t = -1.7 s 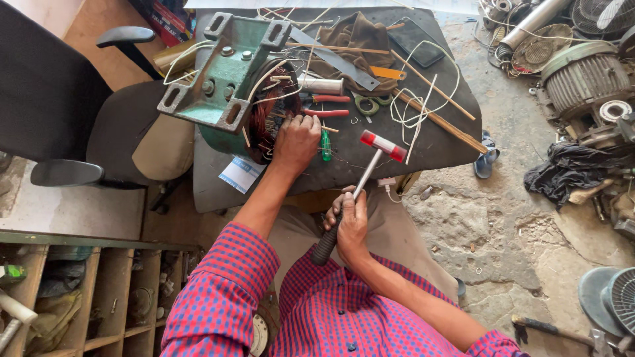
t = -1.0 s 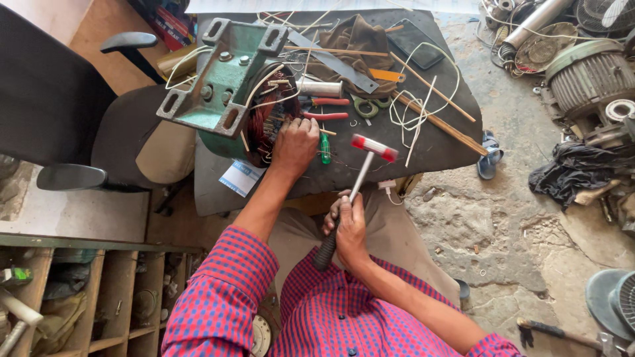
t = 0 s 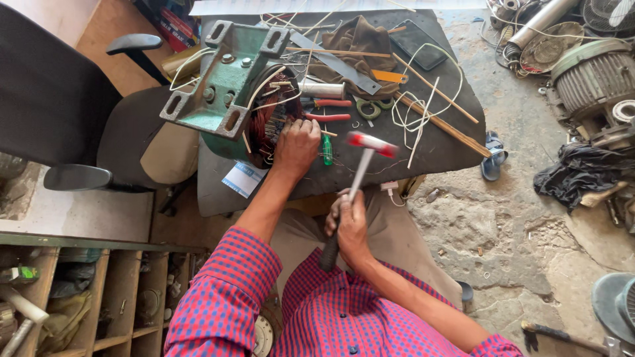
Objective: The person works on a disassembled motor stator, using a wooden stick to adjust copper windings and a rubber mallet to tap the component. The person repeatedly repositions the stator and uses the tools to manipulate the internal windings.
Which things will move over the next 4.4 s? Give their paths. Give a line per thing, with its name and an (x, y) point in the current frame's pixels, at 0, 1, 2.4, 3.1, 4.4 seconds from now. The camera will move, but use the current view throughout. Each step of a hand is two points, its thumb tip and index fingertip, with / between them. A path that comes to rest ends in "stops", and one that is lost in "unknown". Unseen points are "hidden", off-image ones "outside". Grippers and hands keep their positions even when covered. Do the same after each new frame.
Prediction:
red and white mallet with black grip: (354, 189) (404, 117) stops
short thin wooden stick: (312, 128) (293, 137) hidden (271, 137) (318, 139)
left hand: (311, 133)/(312, 123) (247, 107)/(229, 75) (264, 94)/(230, 55) (265, 93)/(230, 53) (260, 102)/(227, 60)
right hand: (345, 196)/(341, 197) (388, 130)/(388, 107) (295, 126)/(275, 123) (299, 132)/(293, 122) (347, 135)/(341, 128)

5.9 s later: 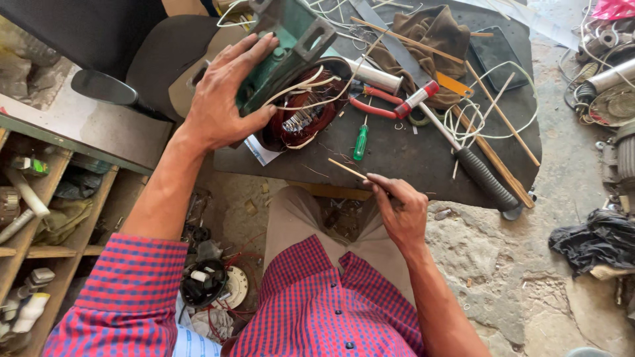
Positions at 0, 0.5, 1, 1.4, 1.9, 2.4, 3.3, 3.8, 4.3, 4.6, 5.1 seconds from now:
green motor stator with copper windings: (286, 71) (297, 72) (273, 75) (266, 80) (257, 73) (265, 73) (278, 69) (277, 68) (277, 69) (276, 67) (281, 70)
short thin wooden stick: (357, 175) (385, 202) (379, 207) (364, 176) (334, 126) (331, 121) (326, 120) (331, 120) (329, 119) (340, 127) (369, 137)
left hand: (272, 111)/(270, 38) (298, 96)/(304, 19) (247, 111)/(235, 56) (249, 91)/(238, 32) (254, 74)/(241, 23) (266, 66)/(255, 20) (291, 40)/(280, 5) (289, 44)/(278, 6) (286, 44)/(275, 1) (286, 43)/(276, 5) (283, 43)/(279, 14)
right hand: (376, 186)/(371, 173) (404, 216)/(400, 203) (399, 223)/(398, 209) (382, 192)/(381, 178) (347, 142)/(339, 125) (343, 135)/(330, 110) (339, 138)/(320, 109) (341, 137)/(326, 109) (339, 138)/(324, 110) (347, 135)/(345, 124) (376, 137)/(366, 122)

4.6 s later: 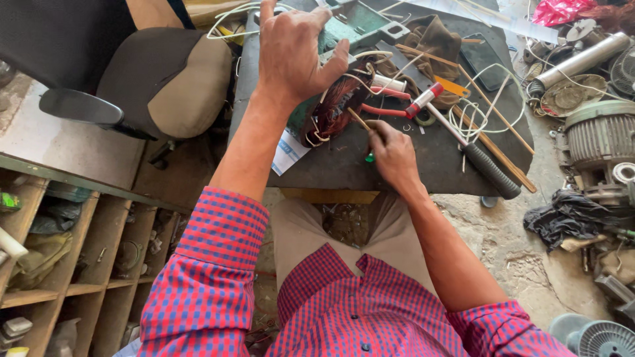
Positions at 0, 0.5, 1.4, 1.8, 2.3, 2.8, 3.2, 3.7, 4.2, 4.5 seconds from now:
short thin wooden stick: (364, 124) (400, 131) (372, 143) (360, 127) hidden hidden hidden hidden hidden hidden
left hand: (346, 45)/(329, 12) (343, 45)/(331, 20) (340, 47)/(327, 20) (344, 46)/(327, 21) (343, 46)/(325, 19) (342, 49)/(327, 18) (341, 53)/(326, 33) stops
right hand: (372, 130)/(367, 120) (405, 128)/(393, 116) (376, 147)/(370, 132) (365, 126)/(351, 106) (359, 123)/(345, 105) (365, 125)/(344, 104) (365, 127)/(344, 104) (362, 131)/(341, 101) (356, 131)/(338, 107) (359, 122)/(336, 104)

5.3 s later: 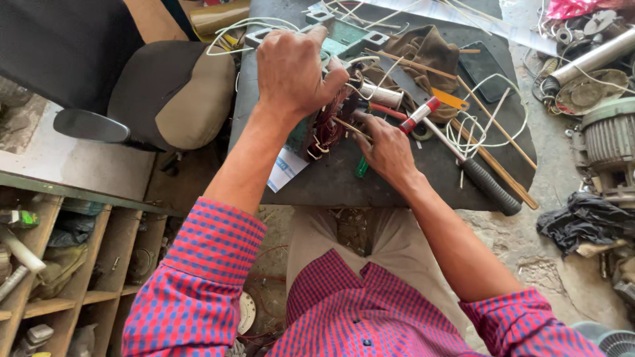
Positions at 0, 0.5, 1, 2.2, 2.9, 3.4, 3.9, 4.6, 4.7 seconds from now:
red and white mallet with black grip: (459, 157) (460, 153) (465, 146) (394, 199) (388, 201) (390, 197) (390, 198) (398, 198) (391, 198)
left hand: (336, 61)/(316, 50) (339, 65)/(316, 62) (337, 72)/(318, 62) (337, 69)/(316, 64) (337, 68)/(315, 64) (337, 69)/(316, 63) (336, 68)/(315, 62) stops
right hand: (357, 135)/(357, 114) (451, 156)/(452, 134) (447, 139)/(453, 124) (397, 190)/(414, 169) (392, 191)/(414, 171) (392, 189)/(417, 168) (389, 188)/(412, 167) (400, 188)/(427, 169) (390, 188)/(415, 166)

